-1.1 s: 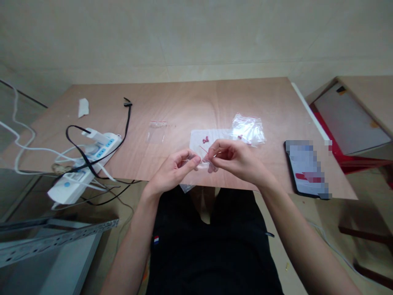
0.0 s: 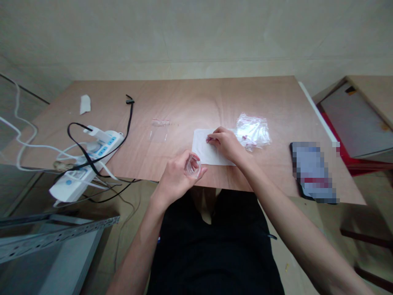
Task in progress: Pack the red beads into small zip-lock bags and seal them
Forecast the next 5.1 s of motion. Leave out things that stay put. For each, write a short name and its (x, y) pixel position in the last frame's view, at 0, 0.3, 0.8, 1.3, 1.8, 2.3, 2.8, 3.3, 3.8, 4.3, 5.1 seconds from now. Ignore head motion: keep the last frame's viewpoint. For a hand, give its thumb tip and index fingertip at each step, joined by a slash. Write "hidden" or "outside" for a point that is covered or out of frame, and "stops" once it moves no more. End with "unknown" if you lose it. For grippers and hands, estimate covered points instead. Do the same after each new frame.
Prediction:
small clear zip-lock bag: (193, 167) (192, 168) (191, 166) (195, 162) (188, 161) (191, 159) (195, 158) (206, 162) (209, 166) (212, 166) (216, 169)
small red beads: (209, 139) (209, 138) (213, 136) hidden hidden hidden hidden (203, 175) (210, 178) (215, 174) (223, 179)
left hand: (206, 169)/(199, 163) (205, 170)/(198, 163) (205, 168)/(198, 161) (205, 162)/(200, 157) (203, 161)/(194, 155) (204, 160)/(196, 154) (211, 163)/(198, 150) (203, 150)/(199, 152) (210, 155)/(206, 156) (213, 159)/(212, 161) (216, 160)/(221, 162)
right hand: (211, 140)/(206, 143) (212, 138)/(209, 141) (215, 136)/(212, 137) (200, 159)/(195, 162) (212, 139)/(209, 136) (209, 139)/(209, 140) (192, 168)/(195, 168) (210, 158)/(216, 141) (208, 159)/(208, 160) (213, 164)/(215, 163) (227, 161)/(222, 162)

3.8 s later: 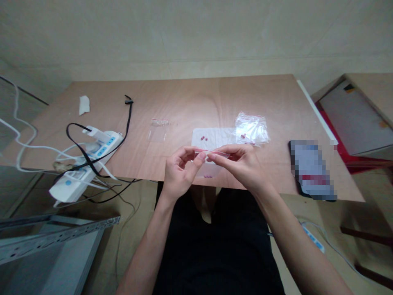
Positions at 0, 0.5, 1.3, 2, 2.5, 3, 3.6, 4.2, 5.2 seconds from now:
small clear zip-lock bag: (208, 165) (210, 165) (215, 168) (245, 134) hidden hidden hidden hidden hidden
small clear zip-lock bag: (158, 130) (158, 130) (158, 130) (157, 131) (171, 140) (202, 160) (204, 176) (211, 163) (188, 145)
small red beads: (208, 176) (214, 173) (221, 178) (240, 148) (240, 148) hidden hidden hidden hidden
left hand: (208, 154)/(204, 155) (211, 158)/(210, 159) (214, 159)/(219, 160) (161, 130)/(150, 127) (173, 135)/(173, 131) (204, 157)/(201, 164) (209, 169)/(209, 174) (215, 164)/(206, 157) (204, 146)/(191, 137)
right hand: (206, 158)/(206, 159) (211, 162)/(213, 161) (224, 159)/(220, 160) (254, 112)/(264, 103) (240, 127)/(236, 118) (207, 157)/(212, 154) (216, 173)/(217, 163) (214, 160)/(221, 156) (205, 138)/(202, 136)

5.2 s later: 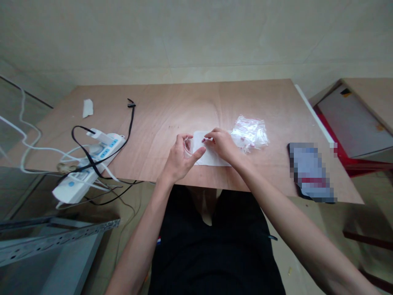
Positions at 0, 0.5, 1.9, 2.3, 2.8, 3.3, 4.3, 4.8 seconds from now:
small clear zip-lock bag: (189, 147) (188, 147) (200, 143) (207, 148) (210, 149) (211, 150) (212, 153) (217, 154)
small red beads: (204, 141) (203, 140) hidden (209, 158) (212, 161) (215, 161) (216, 162) (221, 163)
left hand: (204, 149)/(191, 139) (204, 149)/(191, 139) (214, 149)/(199, 129) (202, 133)/(198, 137) (208, 135)/(204, 140) (208, 138)/(205, 141) (214, 142)/(212, 144) (209, 144)/(206, 147)
right hand: (205, 140)/(202, 139) (205, 140)/(202, 141) (202, 141)/(205, 142) (204, 142)/(206, 129) (208, 142)/(209, 143) (213, 140)/(213, 143) (214, 142)/(214, 146) (218, 144)/(220, 148)

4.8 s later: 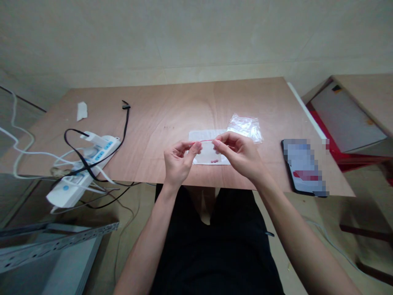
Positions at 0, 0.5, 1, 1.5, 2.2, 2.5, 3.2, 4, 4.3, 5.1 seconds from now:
small clear zip-lock bag: (209, 152) (239, 135) (238, 139) hidden hidden hidden hidden hidden hidden hidden
bunch of clear zip-lock bags: (245, 128) (245, 128) (242, 135) (242, 137) (243, 135) (244, 134) (231, 104) (154, 136) stops
small clear zip-lock bag: hidden hidden hidden hidden hidden hidden hidden hidden (147, 144) (191, 168)
small red beads: (214, 161) (232, 150) (233, 153) hidden hidden hidden hidden hidden hidden hidden
left hand: (202, 142)/(200, 146) (189, 131)/(203, 137) (185, 132)/(198, 141) (179, 132)/(192, 140) (182, 132)/(194, 142) (187, 133)/(198, 144) (171, 142)/(183, 150) (149, 139)/(141, 132) (147, 140)/(144, 138) (191, 161)/(177, 161)
right hand: (210, 143)/(213, 146) (236, 120)/(239, 120) (234, 131)/(239, 123) (246, 128)/(246, 128) (242, 124)/(243, 124) (241, 132)/(241, 117) (232, 106)/(243, 102) (185, 126)/(184, 120) (186, 141)/(184, 141) (202, 167)/(191, 160)

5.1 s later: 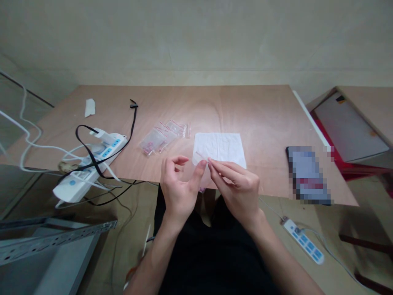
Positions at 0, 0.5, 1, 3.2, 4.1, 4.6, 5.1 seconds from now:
small clear zip-lock bag: (201, 170) (209, 162) (213, 170) hidden (239, 125) (265, 146) (256, 141)
small red beads: (202, 190) hidden hidden hidden hidden hidden (217, 154)
left hand: (201, 163)/(187, 163) (217, 164)/(217, 165) (220, 167)/(220, 173) (211, 155)/(217, 147) (211, 145)/(210, 157) (227, 139)/(223, 143) (215, 133)/(212, 135)
right hand: (212, 169)/(201, 163) (216, 172)/(212, 165) (220, 171)/(211, 176) (232, 139)/(217, 122) (237, 129)/(236, 114) (253, 150)/(260, 139) (245, 144)/(271, 131)

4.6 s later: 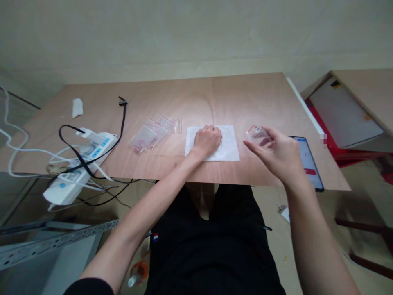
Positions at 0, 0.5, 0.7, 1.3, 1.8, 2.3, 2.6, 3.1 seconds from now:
small clear zip-lock bag: (257, 136) (250, 132) (248, 129) (239, 121) (207, 111) (193, 113) stops
small clear zip-lock bag: hidden hidden hidden (151, 137) (142, 139) (167, 147) (193, 146) (207, 152)
left hand: (220, 132)/(217, 136) (206, 125)/(204, 128) (156, 127)/(146, 120) (158, 135)/(148, 131) (145, 128)/(140, 133) (152, 128)/(161, 145) (179, 129)/(179, 144) (222, 151)/(218, 153)
right hand: (245, 141)/(252, 129) (238, 135)/(264, 121) (245, 135)/(255, 122) (239, 125)/(240, 118) (210, 112)/(208, 111) (170, 123)/(169, 129) (203, 141)/(196, 138) (217, 151)/(210, 152)

